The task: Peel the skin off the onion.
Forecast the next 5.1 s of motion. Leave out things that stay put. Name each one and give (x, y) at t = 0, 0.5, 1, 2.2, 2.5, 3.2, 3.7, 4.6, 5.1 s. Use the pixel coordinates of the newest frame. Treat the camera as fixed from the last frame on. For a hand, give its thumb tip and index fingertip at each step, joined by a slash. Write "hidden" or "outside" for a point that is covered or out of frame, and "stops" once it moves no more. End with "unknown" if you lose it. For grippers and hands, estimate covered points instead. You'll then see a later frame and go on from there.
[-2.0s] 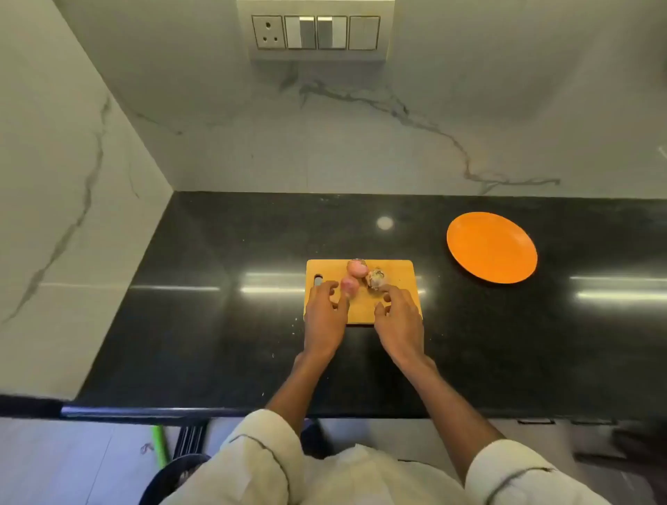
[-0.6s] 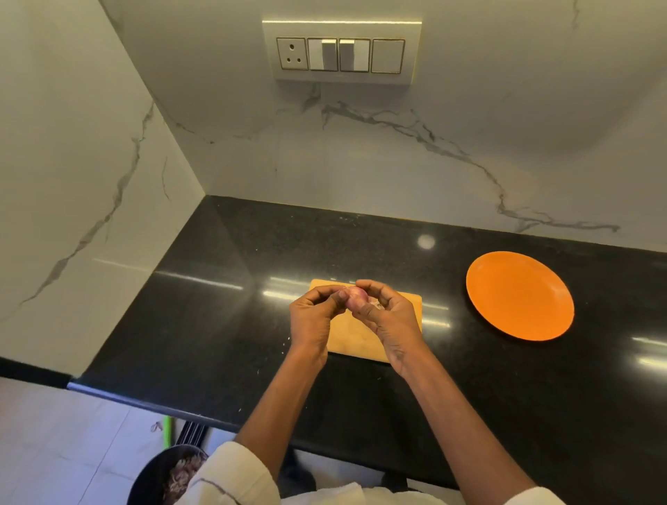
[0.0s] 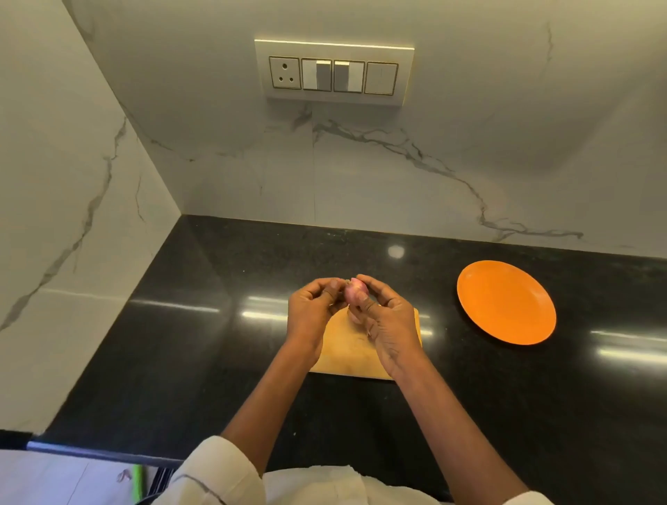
small red onion: (356, 291) (355, 295) (355, 297) (357, 288) (362, 297) (363, 307) (365, 299) (372, 290) (372, 297)
left hand: (336, 284)/(343, 282) (338, 290)/(345, 284) (339, 300)/(348, 292) (343, 282)/(345, 282) (354, 298)/(355, 289) (346, 301)/(349, 296) (350, 296)/(353, 294) (360, 292)/(360, 292) (362, 298)/(363, 298)
right hand: (356, 294)/(359, 280) (347, 298)/(352, 283) (350, 299)/(351, 286) (354, 298)/(353, 275) (352, 307)/(358, 282) (365, 304)/(353, 293) (378, 292)/(356, 291) (370, 285)/(362, 279) (374, 290)/(364, 284)

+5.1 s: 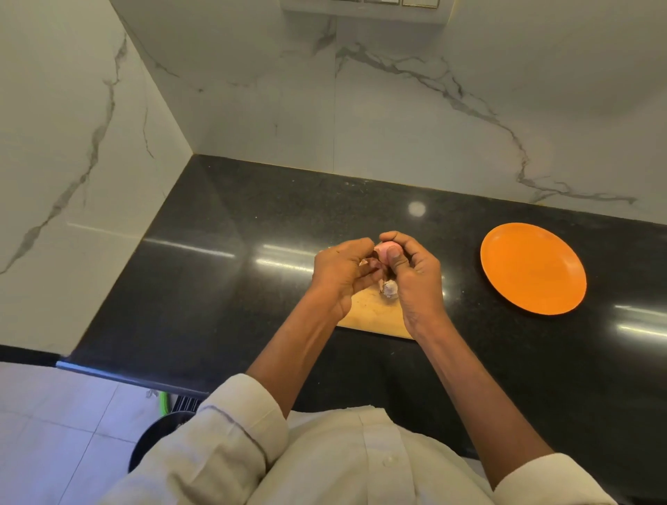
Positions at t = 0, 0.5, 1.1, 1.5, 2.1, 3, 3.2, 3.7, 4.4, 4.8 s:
small red onion: (389, 253) (387, 255) (386, 256) (380, 259) (377, 253) (376, 260) (373, 269) (372, 274) (371, 274) (374, 269)
left hand: (377, 253)/(379, 253) (365, 252)/(368, 253) (379, 255)/(376, 247) (371, 259)/(369, 254) (362, 246)/(364, 244) (383, 279)/(364, 252) (386, 287)/(366, 260) (348, 270)/(345, 265) (352, 265)/(352, 265) (361, 266)/(360, 262)
right hand: (392, 246)/(381, 239) (400, 249)/(383, 241) (387, 254)/(380, 241) (391, 251)/(378, 248) (383, 253)/(381, 241) (383, 263)/(380, 249) (377, 268)/(375, 256) (378, 272)/(376, 259) (372, 283)/(375, 260) (373, 277)/(377, 255)

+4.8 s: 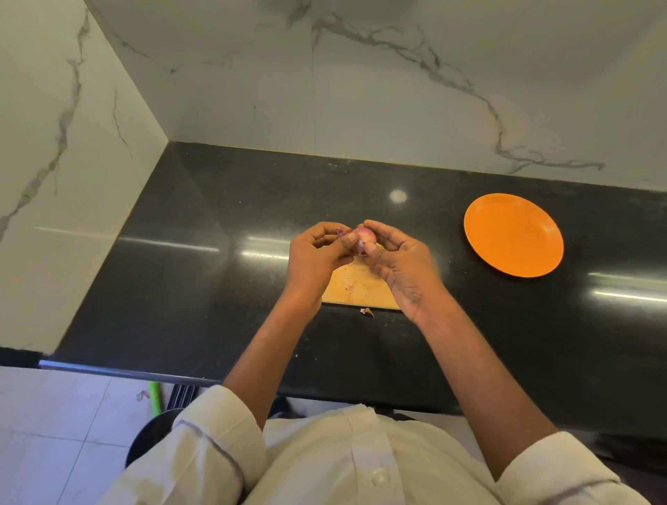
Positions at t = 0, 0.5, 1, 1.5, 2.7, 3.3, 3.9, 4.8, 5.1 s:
small red onion: (364, 241) (364, 235) (362, 239) (359, 237) (372, 236) (364, 235) (365, 226) (363, 232) (364, 246)
left hand: (351, 238)/(349, 235) (348, 233)/(343, 232) (348, 238)/(347, 237) (326, 240)/(325, 241) (354, 239)/(353, 231) (357, 239)/(351, 231) (358, 229)/(351, 223) (338, 236)/(337, 234) (329, 251)/(330, 249)
right hand: (364, 247)/(366, 227) (370, 241)/(368, 226) (370, 241)/(367, 229) (368, 240)/(363, 228) (375, 243)/(377, 226) (368, 242)/(368, 227) (366, 232)/(370, 219) (373, 240)/(368, 224) (376, 248)/(363, 234)

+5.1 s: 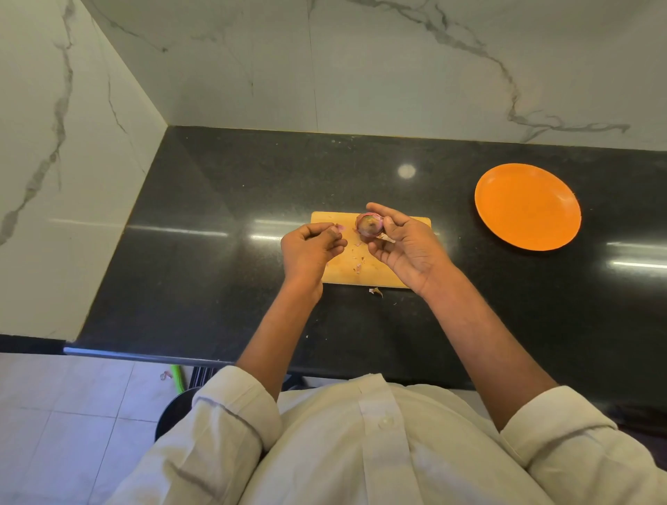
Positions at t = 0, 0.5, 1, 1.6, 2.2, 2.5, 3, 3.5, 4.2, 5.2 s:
small red onion: (370, 225) (371, 221) (375, 211) (377, 204) (376, 203) (377, 204) (373, 207) (365, 208) (362, 213) (361, 233)
left hand: (335, 232)/(335, 230) (360, 214)/(362, 207) (366, 202)/(368, 199) (363, 202)/(363, 200) (361, 197)/(359, 198) (363, 204)/(365, 203) (358, 204)/(356, 201) (348, 210)/(352, 206) (339, 210)/(348, 210) (328, 249)/(327, 239)
right hand: (383, 227)/(368, 213) (377, 212)/(369, 212) (374, 217)/(372, 201) (375, 214)/(377, 194) (379, 214)/(378, 193) (377, 214)/(378, 195) (378, 215)/(373, 197) (375, 211)/(366, 198) (370, 213)/(370, 203) (356, 245)/(364, 219)

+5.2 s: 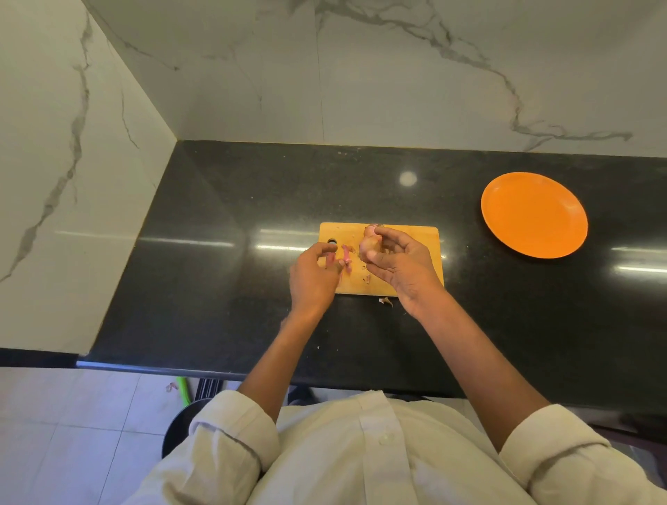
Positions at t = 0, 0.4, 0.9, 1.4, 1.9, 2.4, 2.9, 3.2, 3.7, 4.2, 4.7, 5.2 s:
small red onion: (371, 244) (376, 236) (380, 228) (379, 225) (376, 224) (374, 229) (375, 224) (373, 228) (380, 230) (378, 230) (377, 222) (374, 228)
left hand: (339, 260)/(337, 250) (368, 238)/(364, 230) (365, 223)/(369, 222) (348, 219)/(354, 218) (365, 228)/(365, 217) (364, 227)/(360, 228) (359, 229)/(359, 221) (356, 227)/(357, 220) (363, 227)/(365, 226) (366, 227)/(367, 227) (359, 223)/(361, 218) (355, 223)/(360, 226)
right hand: (367, 256)/(373, 230) (366, 256)/(376, 223) (371, 242)/(372, 211) (367, 244)/(380, 206) (373, 244)/(375, 206) (377, 243)/(368, 212) (376, 246)/(370, 212) (370, 247)/(370, 212) (374, 243)/(376, 216) (370, 243)/(376, 222) (369, 236)/(381, 209) (363, 246)/(371, 214)

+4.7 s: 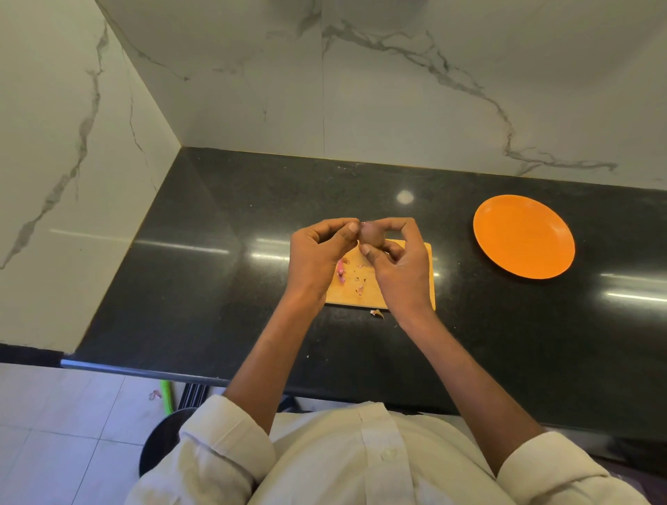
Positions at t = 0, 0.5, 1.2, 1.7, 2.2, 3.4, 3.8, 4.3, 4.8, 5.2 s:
left hand: (354, 234)/(356, 229) (350, 233)/(354, 237) (363, 238)/(363, 235) (368, 242)/(365, 237) (362, 240)/(360, 229) (358, 241)/(358, 233) (362, 239)/(358, 241) (365, 238)/(365, 231) (363, 233)/(356, 234) (357, 229)/(357, 219)
right hand: (363, 247)/(376, 221) (357, 256)/(365, 226) (366, 251)/(382, 226) (371, 248)/(384, 226) (365, 248)/(384, 222) (381, 236)/(375, 219) (375, 240)/(372, 221) (383, 241)/(384, 222) (372, 246)/(370, 222) (388, 239)/(386, 219)

